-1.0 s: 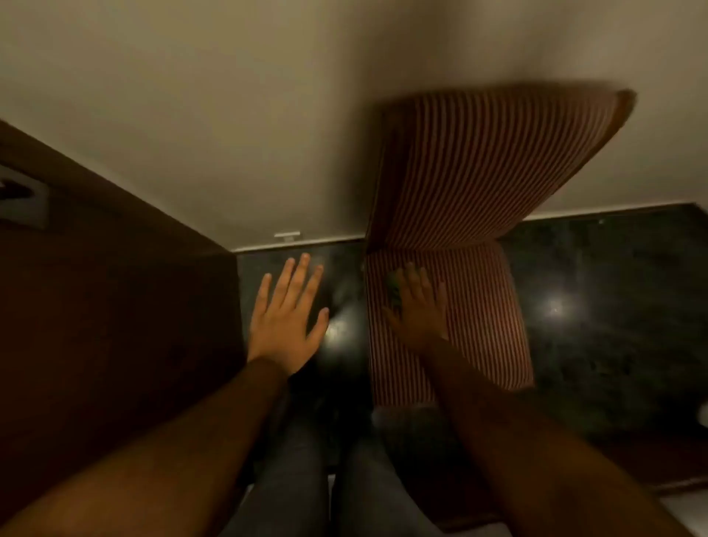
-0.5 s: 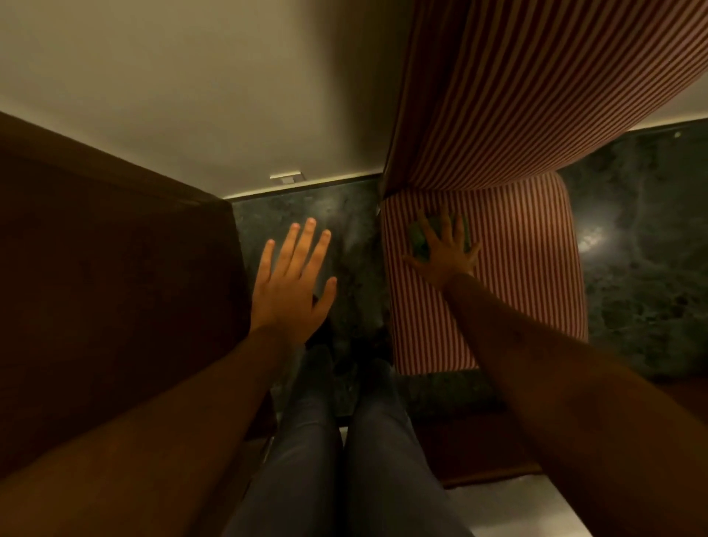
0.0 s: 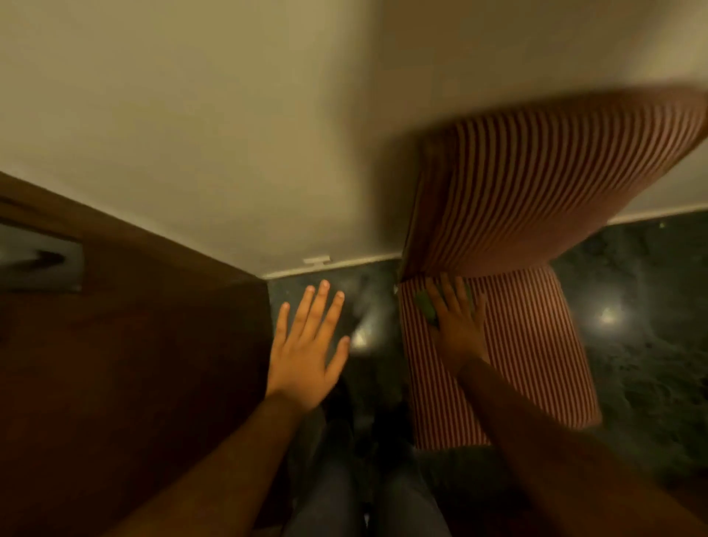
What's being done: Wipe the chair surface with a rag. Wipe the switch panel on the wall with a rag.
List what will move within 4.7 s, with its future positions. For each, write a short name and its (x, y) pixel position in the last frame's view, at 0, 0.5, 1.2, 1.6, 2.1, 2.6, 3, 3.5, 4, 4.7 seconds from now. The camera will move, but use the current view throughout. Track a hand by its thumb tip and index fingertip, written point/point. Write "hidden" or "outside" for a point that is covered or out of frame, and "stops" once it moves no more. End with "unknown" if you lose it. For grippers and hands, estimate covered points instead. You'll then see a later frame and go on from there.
green cleaning rag: (442, 303) (329, 47) hidden outside outside outside outside outside outside outside
left hand: (340, 334)/(332, 287) (167, 89)/outside unknown
right hand: (433, 317)/(433, 280) (322, 138)/outside unknown

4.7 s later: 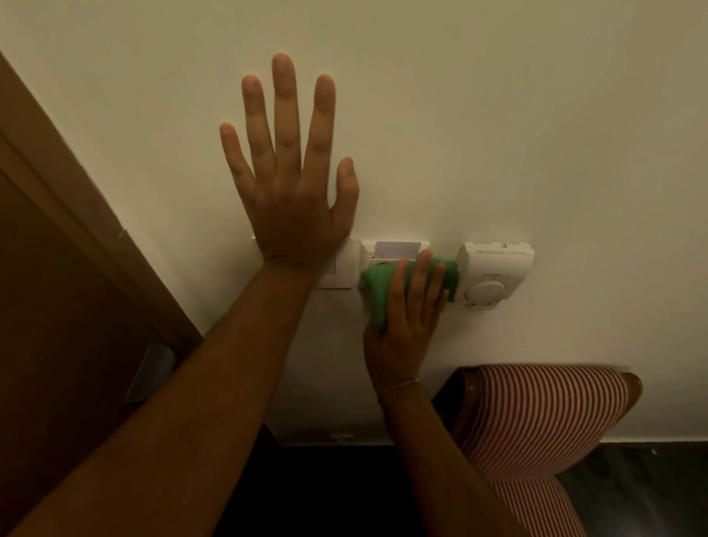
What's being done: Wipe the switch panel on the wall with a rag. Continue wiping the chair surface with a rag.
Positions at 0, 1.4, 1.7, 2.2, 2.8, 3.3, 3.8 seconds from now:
green cleaning rag: (406, 287) (401, 282) (375, 284) (392, 282) (413, 289) (507, 349) (527, 486)
left hand: (329, 151)/(294, 89) (329, 149)/(294, 89) (330, 150)/(295, 83) (335, 152)/(301, 88) (332, 151)/(299, 85) (378, 272)/(350, 221) (443, 502)/(435, 457)
right hand: (382, 295)/(412, 260) (359, 281)/(404, 248) (346, 286)/(364, 253) (359, 282)/(383, 245) (390, 289)/(428, 260) (487, 348)/(530, 315) (515, 504)/(524, 457)

